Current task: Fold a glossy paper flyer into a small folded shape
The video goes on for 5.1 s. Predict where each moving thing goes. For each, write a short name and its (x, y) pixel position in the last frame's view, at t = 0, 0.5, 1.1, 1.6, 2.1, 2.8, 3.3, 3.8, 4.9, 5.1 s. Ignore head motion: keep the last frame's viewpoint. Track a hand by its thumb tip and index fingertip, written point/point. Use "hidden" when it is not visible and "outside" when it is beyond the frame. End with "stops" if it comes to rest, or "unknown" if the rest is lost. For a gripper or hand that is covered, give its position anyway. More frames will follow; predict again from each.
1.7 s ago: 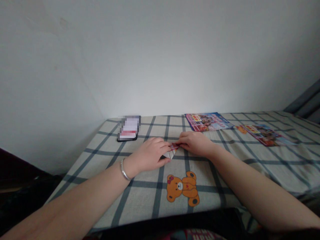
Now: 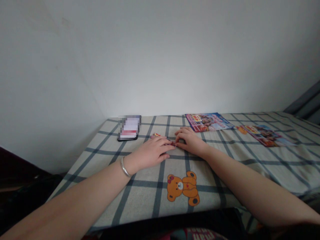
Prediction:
folded glossy paper flyer: (171, 142) (169, 140) (170, 142) (171, 142) (172, 143) (166, 145) (165, 148) (164, 149) (166, 142) (166, 141)
left hand: (169, 156)/(175, 148) (170, 157)/(175, 148) (171, 157)/(174, 149) (171, 157)/(175, 148) (170, 158)/(173, 151) (164, 146)/(165, 137) (166, 149)/(163, 145) (166, 149)/(161, 146) (161, 137)/(160, 130) (160, 136)/(159, 130)
right hand: (175, 144)/(177, 143) (177, 147)/(176, 148) (179, 148)/(178, 148) (184, 147)/(182, 149) (187, 146)/(185, 148) (176, 149)/(175, 147) (176, 149)/(175, 147) (170, 150)/(168, 146) (177, 142)/(180, 141) (178, 140)/(181, 140)

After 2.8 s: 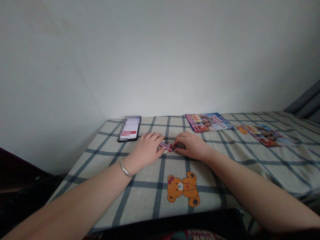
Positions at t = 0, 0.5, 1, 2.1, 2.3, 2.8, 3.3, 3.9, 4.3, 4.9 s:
folded glossy paper flyer: (166, 146) (165, 149) (164, 150) (166, 143) (166, 141) (169, 145) (168, 153) (169, 152) (167, 146) (168, 147)
left hand: (165, 147)/(166, 138) (167, 150)/(163, 145) (166, 150)/(161, 146) (161, 138)/(160, 131) (160, 137)/(160, 131) (170, 150)/(173, 148) (164, 158)/(174, 153) (169, 159)/(174, 150) (167, 150)/(168, 142) (168, 151)/(166, 147)
right hand: (176, 150)/(175, 147) (176, 149)/(175, 147) (171, 150)/(169, 146) (177, 143)/(180, 141) (178, 141)/(181, 141) (179, 143)/(179, 142) (177, 146)/(173, 144) (175, 146)/(170, 145) (173, 151)/(170, 146) (173, 152)/(171, 150)

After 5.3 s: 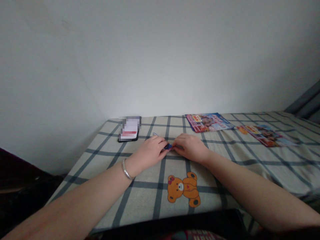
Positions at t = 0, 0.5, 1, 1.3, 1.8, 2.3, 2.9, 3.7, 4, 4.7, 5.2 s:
left hand: (169, 150)/(168, 146) (168, 148)/(168, 146) (167, 149)/(167, 146) (167, 149)/(168, 146) (168, 149)/(166, 147) (168, 150)/(166, 148) (168, 149)/(166, 147) (161, 145)/(164, 145) (165, 148)/(167, 147) stops
right hand: (174, 148)/(173, 148) (175, 150)/(175, 150) (174, 149)/(174, 149) (174, 149)/(175, 149) (173, 154)/(175, 153) (173, 156)/(176, 154) (175, 148)/(173, 146) (179, 151)/(174, 145) (175, 149)/(174, 147) (175, 146)/(174, 147) (175, 146)/(176, 145)

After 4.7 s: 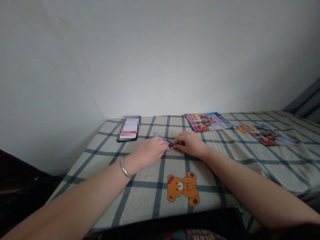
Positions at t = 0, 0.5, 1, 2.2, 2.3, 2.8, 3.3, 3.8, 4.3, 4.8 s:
left hand: (165, 149)/(169, 150) (165, 150)/(171, 148) (167, 152)/(172, 150) (171, 156)/(175, 149) (171, 157)/(174, 149) (168, 156)/(170, 152) (168, 155)/(171, 150) (168, 153)/(171, 150) (163, 143)/(163, 134) (162, 142)/(167, 136)
right hand: (174, 146)/(174, 146) (175, 145)/(175, 145) (175, 145)/(174, 143) (179, 145)/(174, 137) (179, 146)/(174, 138) (182, 146)/(174, 139) (176, 145)/(173, 139) (174, 147)/(171, 143) stops

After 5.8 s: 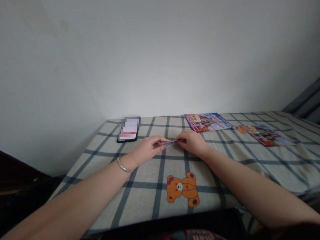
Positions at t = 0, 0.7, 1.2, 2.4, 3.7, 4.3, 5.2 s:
folded glossy paper flyer: (169, 143) (170, 153) (171, 152) (168, 147) (169, 146) (167, 146) (166, 139)
left hand: (166, 146)/(170, 143) (167, 157)/(176, 154) (168, 156)/(173, 150) (168, 151)/(170, 143) (167, 153)/(170, 144) (167, 151)/(165, 141) (157, 134)/(158, 126)
right hand: (178, 142)/(176, 142) (175, 144)/(171, 144) (175, 148)/(169, 142) (175, 147)/(169, 142) (178, 142)/(176, 143) (175, 143)/(174, 143) (176, 144)/(177, 144)

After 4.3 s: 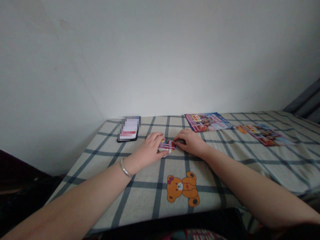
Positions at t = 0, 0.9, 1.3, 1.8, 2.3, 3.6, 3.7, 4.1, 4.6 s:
folded glossy paper flyer: (167, 146) (166, 139) (163, 142) (163, 142) (163, 142) (169, 142) stops
left hand: (167, 151)/(165, 141) (157, 134)/(158, 126) (165, 140)/(153, 122) (165, 141)/(159, 125) (163, 143)/(160, 125) (166, 145)/(172, 134) (165, 145)/(172, 133) (162, 144)/(170, 133) (161, 143)/(171, 135)
right hand: (175, 143)/(174, 142) (177, 143)/(177, 144) (171, 151)/(173, 149) (170, 152)/(170, 149) (171, 149)/(168, 148) (174, 142)/(172, 136) (175, 143)/(172, 136) (176, 142)/(172, 137) (178, 142)/(172, 138)

